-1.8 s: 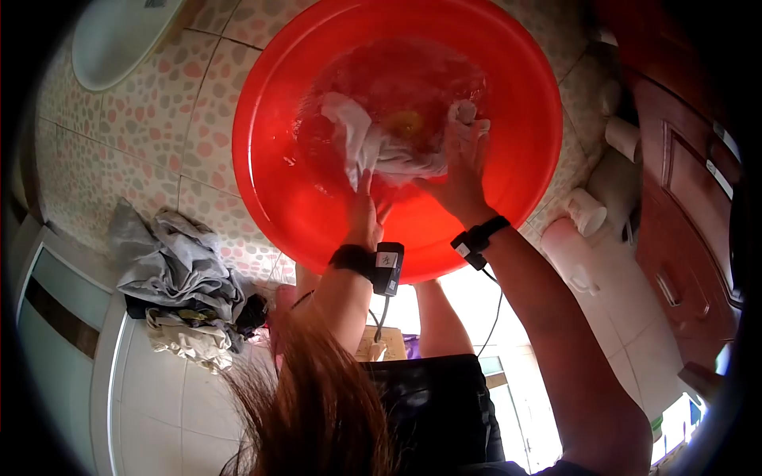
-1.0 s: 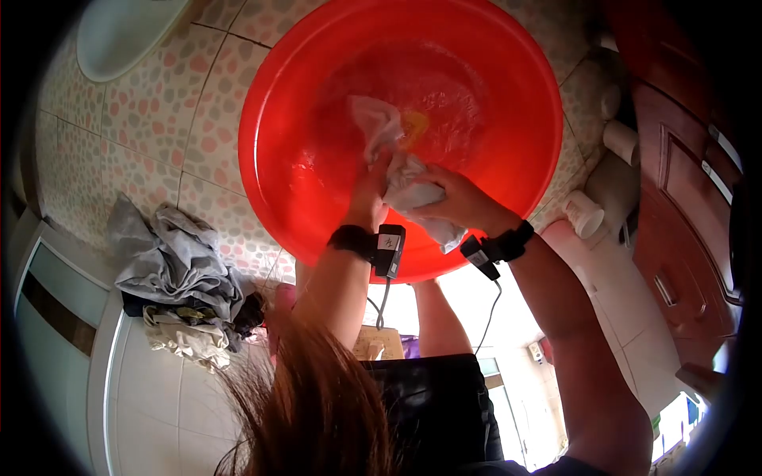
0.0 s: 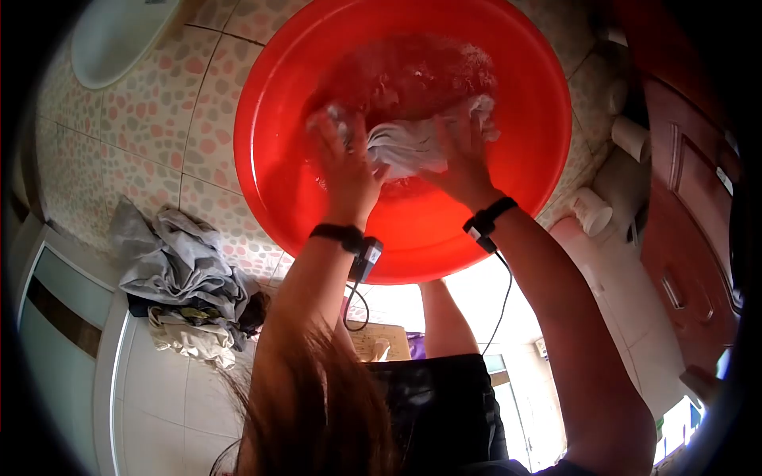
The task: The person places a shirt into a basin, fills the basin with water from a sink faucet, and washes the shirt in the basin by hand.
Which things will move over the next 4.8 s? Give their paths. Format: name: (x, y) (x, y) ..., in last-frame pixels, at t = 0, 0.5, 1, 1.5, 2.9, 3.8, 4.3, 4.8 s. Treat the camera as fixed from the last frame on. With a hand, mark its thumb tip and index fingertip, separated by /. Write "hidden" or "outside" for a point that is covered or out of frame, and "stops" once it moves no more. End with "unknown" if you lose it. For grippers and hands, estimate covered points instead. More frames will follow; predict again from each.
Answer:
light grey shirt: (405, 143) (404, 130) (393, 143) (412, 156) (395, 176) (413, 145) (412, 138) (403, 171)
left hand: (384, 160)/(358, 111) (375, 138)/(374, 102) (386, 134)/(381, 129) (400, 133)/(417, 131) (382, 144)/(397, 141) (358, 158)/(321, 150) (383, 164)/(378, 126) (376, 142)/(392, 139)
right hand: (427, 165)/(439, 113) (417, 152)/(429, 108) (405, 161)/(407, 124) (400, 161)/(410, 154) (399, 193)/(398, 145) (464, 151)/(485, 121) (423, 149)/(446, 101) (415, 182)/(414, 132)

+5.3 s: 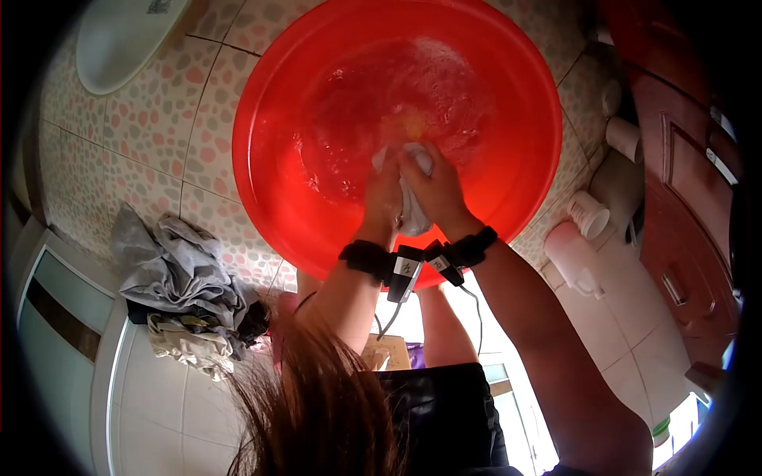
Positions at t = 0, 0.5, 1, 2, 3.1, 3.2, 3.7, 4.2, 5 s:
light grey shirt: (408, 181) (400, 142) (398, 138) (422, 134) (485, 171) (439, 143) (392, 128) (426, 190) (421, 198)
left hand: (394, 146)/(405, 148) (370, 170)/(343, 137) (372, 152)/(370, 119) (370, 147)/(358, 134) (387, 190)/(392, 166) (355, 164)/(366, 155) (365, 184)/(359, 179) (379, 244)/(378, 219) (404, 236)/(417, 217)
right hand: (402, 154)/(408, 147) (441, 185)/(450, 139) (413, 165)/(417, 130) (494, 126)/(484, 124) (578, 251)/(590, 230) (520, 201)/(523, 185) (429, 186)/(429, 175) (529, 243)/(526, 218) (479, 261)/(460, 242)

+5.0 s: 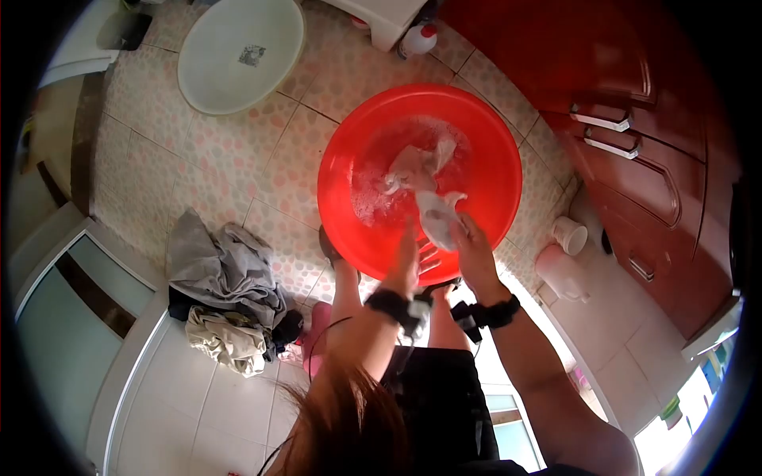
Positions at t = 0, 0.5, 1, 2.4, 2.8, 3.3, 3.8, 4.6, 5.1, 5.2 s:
light grey shirt: (429, 193) (414, 197) (393, 195) (409, 209) (410, 189) (401, 170) (415, 210) (420, 160) (406, 191) (409, 205)
left hand: (421, 220)/(428, 216) (393, 200)/(395, 196) (407, 186)/(415, 194) (391, 176)/(407, 182) (414, 180)/(412, 182) (375, 180)/(367, 187) (397, 177)/(407, 179) (373, 165)/(369, 163) (392, 198)/(391, 196) (396, 193)/(400, 192)
right hand: (458, 220)/(449, 216) (469, 182)/(468, 186) (426, 193)/(440, 183) (422, 221)/(419, 214) (423, 192)/(433, 196) (422, 192)/(411, 167) (416, 219)/(413, 212) (447, 183)/(458, 163) (418, 204)/(414, 191) (427, 211)/(419, 206)

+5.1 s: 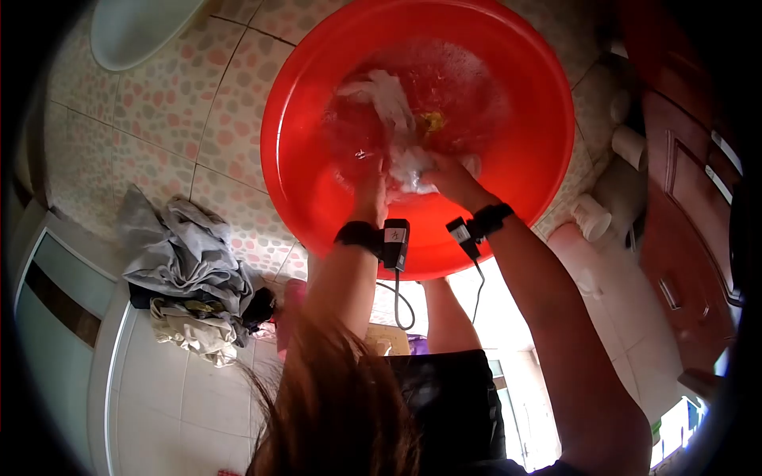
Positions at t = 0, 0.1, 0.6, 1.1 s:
light grey shirt: (405, 149) (408, 171) (428, 141) (414, 157)
left hand: (383, 157)/(383, 152) (389, 152)/(395, 149) (384, 146)/(391, 136) (353, 149)/(333, 136)
right hand: (422, 172)/(416, 150) (436, 186)/(424, 176) (494, 141)/(517, 120) (509, 160)/(508, 149)

